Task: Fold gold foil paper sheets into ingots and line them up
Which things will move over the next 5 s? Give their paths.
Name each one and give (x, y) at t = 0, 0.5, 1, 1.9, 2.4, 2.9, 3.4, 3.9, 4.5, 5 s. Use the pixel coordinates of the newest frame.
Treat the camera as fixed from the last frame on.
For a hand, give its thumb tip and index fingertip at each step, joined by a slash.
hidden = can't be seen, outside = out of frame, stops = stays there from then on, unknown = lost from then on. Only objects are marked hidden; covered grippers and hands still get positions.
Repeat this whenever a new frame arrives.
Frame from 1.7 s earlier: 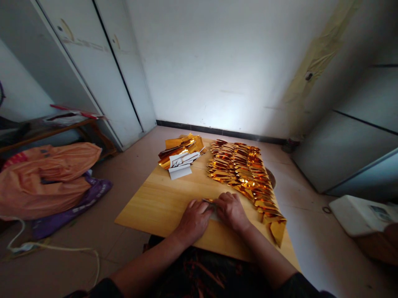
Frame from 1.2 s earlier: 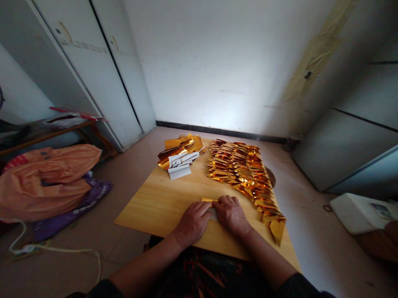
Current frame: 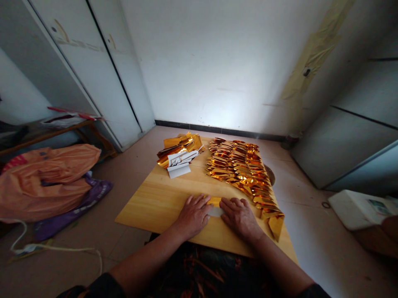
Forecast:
gold foil paper sheet: (215, 207) (215, 204) (217, 204) (215, 203) (215, 202) (215, 203) (215, 202) (215, 202) (211, 196) (210, 196)
left hand: (208, 215)/(214, 206) (212, 216)/(212, 205) (212, 210)/(213, 212) (211, 217)/(214, 216) (211, 217)/(214, 215) (209, 218)/(213, 218) (208, 219)/(218, 213) (210, 220)/(218, 214) (206, 200)/(205, 200) (203, 205)/(207, 206)
right hand: (223, 214)/(219, 204) (220, 212)/(218, 211) (224, 213)/(220, 209) (221, 206)/(220, 209) (221, 208)/(222, 210) (221, 206)/(221, 209) (221, 206)/(221, 206) (228, 204)/(221, 202) (210, 210)/(209, 211) (212, 212)/(208, 208)

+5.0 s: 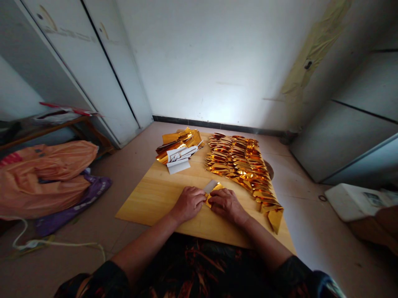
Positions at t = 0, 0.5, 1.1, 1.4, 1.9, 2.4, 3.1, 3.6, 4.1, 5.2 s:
right hand: (212, 207)/(208, 203) (212, 207)/(208, 202) (212, 204)/(209, 202) (213, 206)/(209, 202) (213, 205)/(210, 202) (215, 204)/(210, 200) (210, 202)/(208, 202) (212, 196)/(213, 200) (213, 196)/(214, 200) (217, 197)/(214, 196)

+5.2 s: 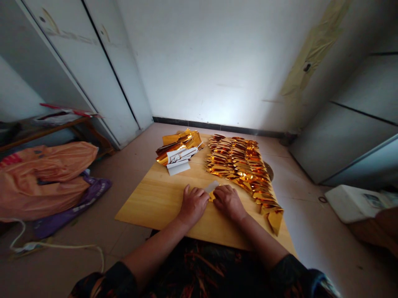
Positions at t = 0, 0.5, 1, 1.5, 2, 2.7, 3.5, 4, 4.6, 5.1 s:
left hand: (207, 199)/(208, 200) (203, 193)/(203, 197) (204, 199)/(205, 198) (208, 205)/(211, 196) (207, 205)/(209, 201) (207, 205)/(212, 198) (207, 205)/(213, 198) (205, 195)/(204, 196) (201, 197)/(200, 196) (202, 198)/(201, 196)
right hand: (217, 199)/(214, 197) (211, 200)/(211, 203) (213, 200)/(211, 200) (218, 197)/(217, 198) (219, 191)/(219, 193) (217, 191)/(219, 191) (220, 191)/(219, 190) (213, 198)/(213, 200) (212, 205)/(208, 197) (209, 198)/(210, 203)

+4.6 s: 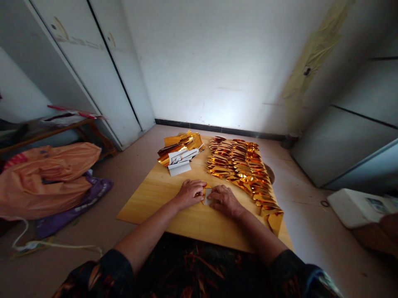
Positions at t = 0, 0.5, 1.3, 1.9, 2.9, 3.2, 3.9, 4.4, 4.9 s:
right hand: (212, 206)/(208, 199) (210, 199)/(210, 204) (212, 198)/(211, 203) (211, 202)/(212, 205) (210, 197)/(208, 198) (208, 197)/(207, 198) (209, 195)/(208, 195) (215, 194)/(211, 193) (212, 200)/(208, 198)

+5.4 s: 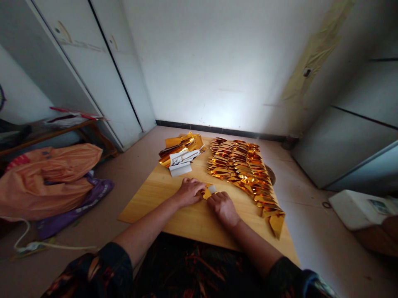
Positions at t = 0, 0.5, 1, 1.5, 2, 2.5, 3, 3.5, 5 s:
left hand: (201, 196)/(205, 192) (207, 195)/(207, 195) (207, 193)/(207, 194) (203, 188)/(206, 188) (203, 187)/(206, 187) (203, 187)/(205, 186) (204, 188)/(207, 189) (210, 189)/(211, 190) (200, 189)/(208, 187)
right hand: (210, 201)/(210, 204) (216, 196)/(216, 199) (218, 196)/(214, 194) (220, 193)/(217, 195) (222, 191)/(219, 190) (221, 190)/(221, 191) (222, 188)/(221, 190) (224, 187)/(222, 189) (205, 188)/(213, 184)

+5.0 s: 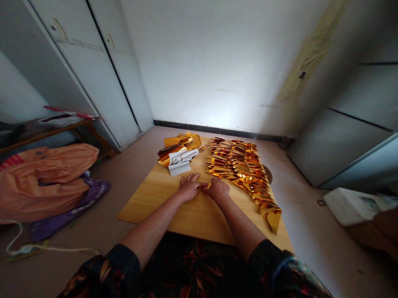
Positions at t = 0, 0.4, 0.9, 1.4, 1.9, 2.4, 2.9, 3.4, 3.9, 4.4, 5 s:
left hand: (199, 188)/(207, 186) (200, 188)/(207, 185) (200, 188)/(208, 185) (200, 188)/(208, 185) (202, 190)/(207, 186) (202, 186)/(206, 186) (204, 187)/(208, 183) (206, 186)/(208, 182) (202, 185)/(205, 181) (202, 183)/(204, 178) (202, 182)/(206, 177)
right hand: (204, 186)/(212, 183) (210, 189)/(213, 186) (219, 189)/(216, 188) (221, 188)/(217, 189) (216, 189)/(214, 191) (212, 187)/(213, 190) (212, 186)/(212, 189) (214, 183)/(213, 187) stops

